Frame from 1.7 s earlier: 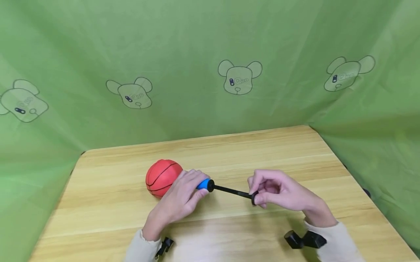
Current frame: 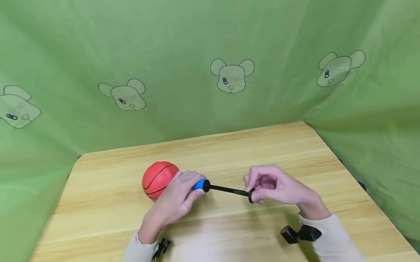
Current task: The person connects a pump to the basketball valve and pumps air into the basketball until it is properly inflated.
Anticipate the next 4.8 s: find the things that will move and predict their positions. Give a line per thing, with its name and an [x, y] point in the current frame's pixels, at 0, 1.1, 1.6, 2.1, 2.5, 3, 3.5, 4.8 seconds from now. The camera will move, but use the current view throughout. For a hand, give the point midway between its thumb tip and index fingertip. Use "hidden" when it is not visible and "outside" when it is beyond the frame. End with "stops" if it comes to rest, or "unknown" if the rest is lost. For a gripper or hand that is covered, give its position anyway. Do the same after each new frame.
blue and black hand pump: [202, 185] [202, 186] [208, 190] [206, 188] [205, 189] [205, 190] [207, 192] [209, 191]
right hand: [256, 195] [248, 196] [237, 195] [238, 193] [239, 193] [233, 194] [242, 201] [236, 195]

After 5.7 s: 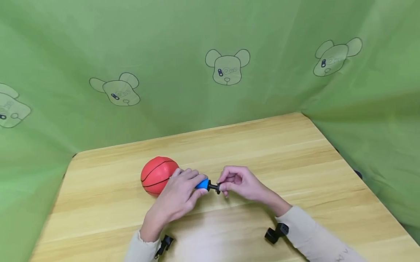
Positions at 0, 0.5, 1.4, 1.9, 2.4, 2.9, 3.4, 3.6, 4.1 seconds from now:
right hand: [231, 186] [260, 194] [254, 192] [234, 186] [238, 186] [247, 185] [230, 186] [236, 186] [230, 185]

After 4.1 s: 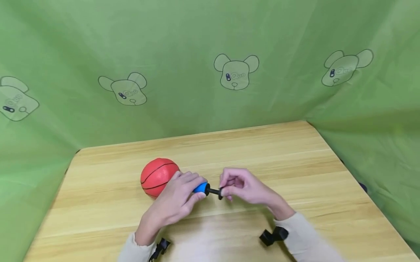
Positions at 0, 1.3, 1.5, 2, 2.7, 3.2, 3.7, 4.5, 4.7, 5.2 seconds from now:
blue and black hand pump: [201, 188] [196, 184] [200, 187] [200, 186] [203, 189] [201, 186] [197, 185] [195, 183] [196, 184] [198, 187]
right hand: [233, 191] [255, 192] [240, 192] [251, 193] [233, 191] [240, 190] [251, 188] [252, 187] [241, 189] [241, 191]

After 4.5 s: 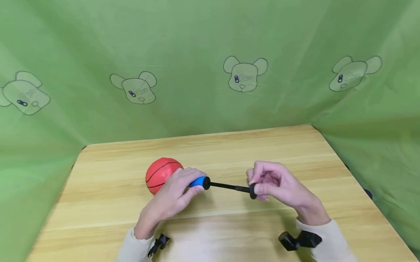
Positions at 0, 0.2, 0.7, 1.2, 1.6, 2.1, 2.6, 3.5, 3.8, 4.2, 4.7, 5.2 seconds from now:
blue and black hand pump: [202, 182] [203, 183] [205, 187] [208, 188] [203, 184] [208, 189] [203, 185] [206, 187] [210, 190] [209, 186] [214, 189] [209, 187]
left hand: [216, 187] [218, 188] [221, 189] [223, 191] [218, 188] [223, 191] [217, 189] [221, 190] [225, 191] [222, 188] [224, 190] [220, 188]
right hand: [260, 188] [248, 189] [249, 192] [238, 192] [252, 193] [237, 192] [253, 195] [244, 195] [237, 192] [261, 196] [248, 194] [240, 191]

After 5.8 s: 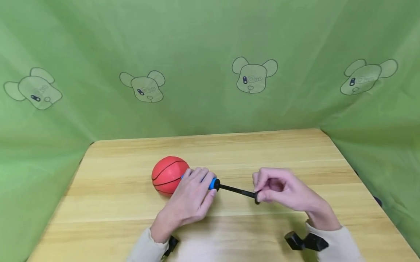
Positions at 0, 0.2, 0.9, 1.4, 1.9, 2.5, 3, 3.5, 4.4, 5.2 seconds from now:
blue and black hand pump: [214, 184] [218, 190] [217, 189] [217, 190] [220, 191] [218, 188] [222, 192] [219, 191] stops
left hand: [225, 187] [229, 191] [226, 190] [226, 191] [229, 192] [228, 189] [233, 194] stops
right hand: [264, 196] [245, 194] [257, 197] [259, 199] [254, 195] [275, 196] [253, 198] [248, 196] [246, 195] [245, 194]

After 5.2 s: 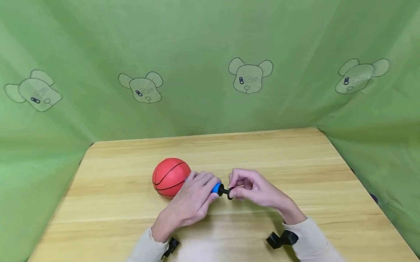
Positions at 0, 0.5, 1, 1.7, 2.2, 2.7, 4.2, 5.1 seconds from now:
right hand: [242, 191] [260, 193] [257, 195] [251, 193] [246, 192] [267, 193] [263, 194] [271, 197]

